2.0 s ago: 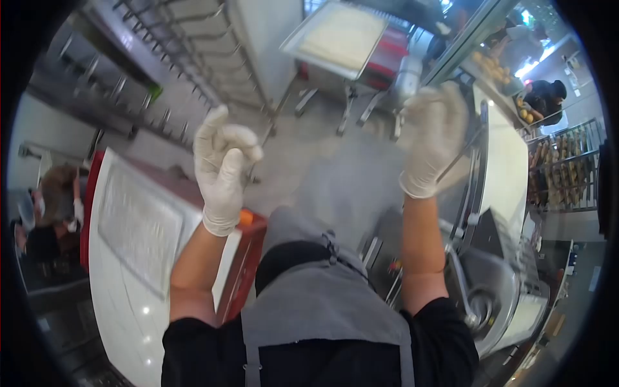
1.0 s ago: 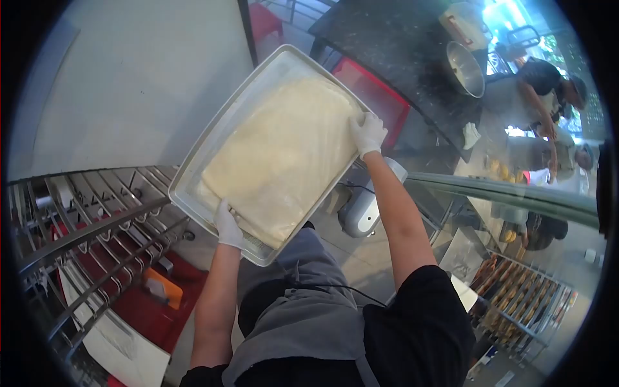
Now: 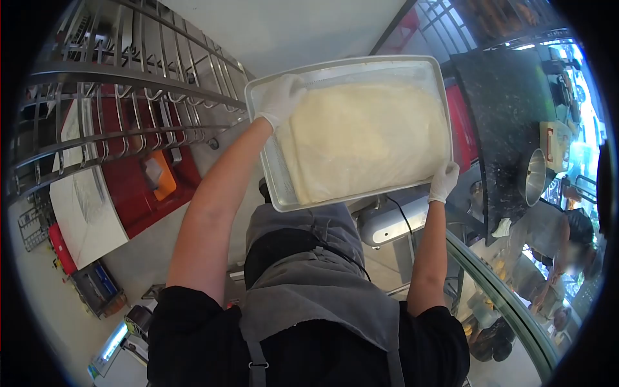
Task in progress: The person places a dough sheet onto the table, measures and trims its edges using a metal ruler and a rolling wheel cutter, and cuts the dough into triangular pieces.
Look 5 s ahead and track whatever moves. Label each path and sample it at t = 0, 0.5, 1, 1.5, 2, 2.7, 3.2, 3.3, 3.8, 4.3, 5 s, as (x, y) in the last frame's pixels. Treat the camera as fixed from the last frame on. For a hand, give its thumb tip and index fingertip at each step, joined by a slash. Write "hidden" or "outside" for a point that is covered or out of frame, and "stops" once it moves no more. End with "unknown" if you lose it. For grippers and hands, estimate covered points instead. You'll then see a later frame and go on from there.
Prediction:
metal baking tray: (350, 131) (346, 134) (349, 132) (340, 139) (191, 204) (111, 266) (103, 263) (99, 259) (88, 239) (84, 243) (85, 244)
long oval dough sheet: (366, 140) (357, 144) (357, 144) (352, 146) (193, 215) (112, 269) (102, 265) (98, 261) (87, 242) (84, 248) (83, 247)
clear plastic sheet: (358, 138) (351, 142) (352, 141) (343, 146) (172, 229) (96, 282) (88, 275) (84, 272) (73, 251) (69, 253) (69, 256)
left hand: (304, 88)/(302, 81) (311, 88)/(310, 82) (324, 169)/(318, 139) (259, 157)/(268, 162) (136, 245)/(144, 243) (120, 313)/(122, 310) (103, 298)/(103, 297) (95, 290)/(94, 289) (77, 260)/(78, 259) (74, 259)/(71, 259) (84, 266)/(82, 263)
right hand: (447, 160)/(449, 161) (400, 170)/(422, 153) (437, 159)/(445, 162) (446, 129)/(443, 133) (267, 178)/(272, 179) (84, 240)/(89, 238) (85, 240)/(89, 239) (83, 240)/(86, 239) (78, 240)/(79, 238) (78, 252)/(79, 247) (68, 243)/(68, 237)

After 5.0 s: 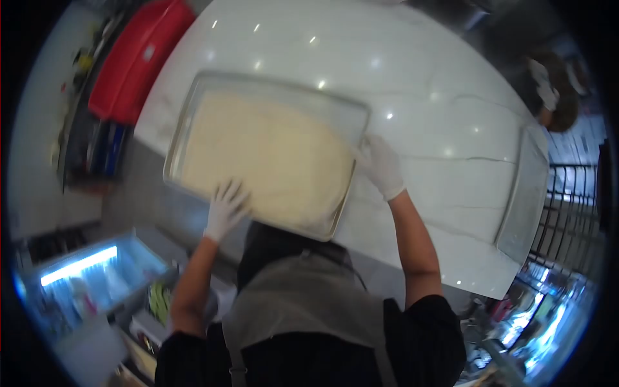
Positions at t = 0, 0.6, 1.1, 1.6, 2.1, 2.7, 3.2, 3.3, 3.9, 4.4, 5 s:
clear plastic sheet: (266, 155) (278, 159) (279, 151) (278, 168) (277, 162) (289, 130) (280, 194) (272, 214) (236, 223) (244, 213) (244, 213)
left hand: (246, 210)/(246, 193) (272, 215)/(278, 201) (279, 174)/(281, 158) (300, 157)/(308, 148) (251, 165)/(255, 167) (272, 99)/(271, 86) (197, 108)/(196, 91) (216, 101)/(225, 87) (142, 228)/(148, 216) (196, 143)/(193, 131) (198, 142)/(211, 136)
right hand: (352, 151)/(364, 142) (300, 216)/(296, 208) (332, 207)/(338, 211) (278, 252)/(283, 252) (308, 205)/(310, 200) (333, 50)/(333, 65) (124, 228)/(129, 231) (105, 249)/(116, 256) (275, 260)/(277, 263) (324, 159)/(337, 146) (317, 164)/(324, 156)

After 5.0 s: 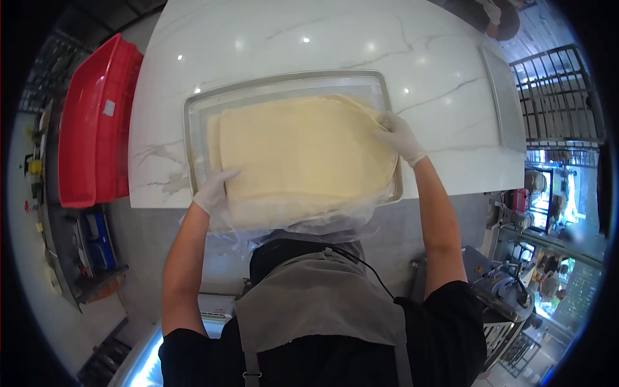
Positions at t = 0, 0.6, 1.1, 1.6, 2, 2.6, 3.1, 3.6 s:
metal baking tray: (295, 145) (295, 145) (295, 145) (295, 145) (295, 145) (256, 137) (90, 113) (90, 113)
long oval dough sheet: (305, 155) (306, 155) (398, 133) (457, 154) (461, 151) stops
folded dough sheet: (213, 140) (213, 140) (213, 140) (213, 140) (213, 140) (266, 137) (88, 119) (88, 119)
clear plastic sheet: (295, 221) (295, 221) (295, 221) (295, 221) (295, 221) (260, 203) (238, 186) (227, 102)
left hand: (238, 168)/(243, 157) (230, 171)/(238, 156) (333, 91)/(327, 69) (449, 154)/(439, 141) (248, 232)/(223, 239) (204, 197)/(210, 202) (161, 200)/(162, 206) (128, 78)/(142, 74)
right hand: (374, 136)/(371, 127) (388, 151)/(382, 138) (486, 146)/(476, 129) (498, 163)/(494, 157) (440, 173)/(433, 167) (360, 150)/(357, 152) (322, 180)/(321, 183) (336, 65)/(322, 66)

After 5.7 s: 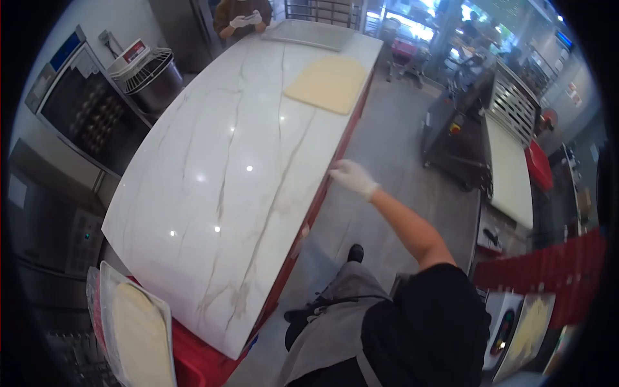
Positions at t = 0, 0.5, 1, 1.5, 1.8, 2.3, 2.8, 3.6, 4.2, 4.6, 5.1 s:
long oval dough sheet: (329, 83) (329, 83) (329, 83) (332, 95) (338, 77) (311, 97) (302, 145) (302, 145) (302, 145) (298, 141) (298, 139)
left hand: (159, 383)/(148, 386) (210, 166)/(195, 168) (351, 60)/(345, 58) (333, 54)/(330, 53) (338, 41)/(334, 42) (276, 109)/(272, 114) (249, 200)/(244, 201) (316, 158)/(295, 155) (328, 174)/(323, 173) (323, 156)/(321, 155) (320, 162)/(315, 161)
right hand: (331, 174)/(334, 166) (396, 85)/(396, 82) (362, 56)/(363, 53) (351, 56)/(351, 57) (355, 51)/(357, 54) (322, 88)/(319, 91) (276, 176)/(270, 172) (317, 125)/(300, 115) (340, 142)/(335, 138) (340, 136)/(342, 134) (331, 142)/(329, 140)

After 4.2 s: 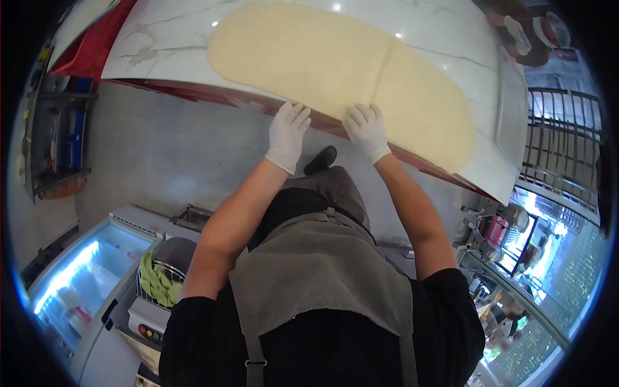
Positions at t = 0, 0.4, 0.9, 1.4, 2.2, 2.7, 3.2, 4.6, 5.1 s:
long oval dough sheet: (343, 75) (347, 69) (346, 65) (383, 89) (332, 79) (359, 62) (355, 47) (334, 38) (332, 43)
left hand: (286, 105)/(294, 101) (311, 95)/(319, 94) (301, 91)/(306, 86) (252, 56)/(252, 50) (235, 61)/(229, 56) (308, 21)/outside (347, 18)/(347, 16) (277, 7)/(270, 9) (244, 12)/(244, 16)
right hand: (346, 121)/(347, 113) (350, 119)/(353, 121) (339, 105)/(342, 103) (338, 104)/(346, 101) (334, 122)/(340, 103) (385, 37)/(396, 23) (373, 26)/(372, 22) (388, 42)/(388, 36) (436, 75)/(436, 75)

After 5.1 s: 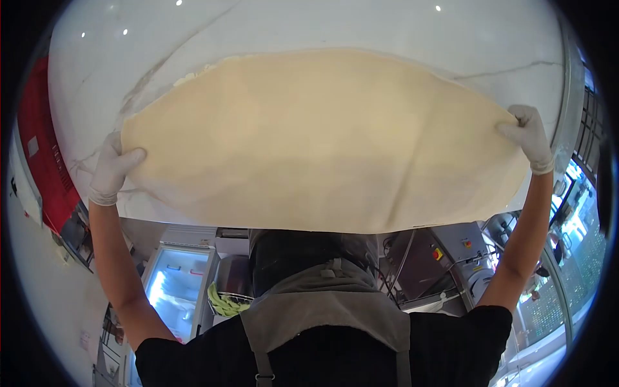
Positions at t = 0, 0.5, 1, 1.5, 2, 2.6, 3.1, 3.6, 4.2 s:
long oval dough sheet: (319, 143) (300, 178) (366, 196) (418, 197) (425, 193) (456, 189) (466, 179) (465, 205) (406, 170)
left hand: (150, 144)/(157, 127) (200, 246)/(214, 215) (326, 244)/(333, 212) (379, 247)/(383, 215) (412, 243)/(419, 218) (485, 227)/(481, 208) (493, 223)/(491, 221) (456, 232)/(442, 242) (343, 276)/(306, 280)
right hand: (501, 132)/(500, 123) (305, 81)/(292, 32) (369, 90)/(345, 77) (451, 97)/(410, 79) (485, 128)/(436, 96) (533, 160)/(516, 138) (536, 150)/(530, 136) (505, 194)/(515, 174) (530, 122)/(531, 113)

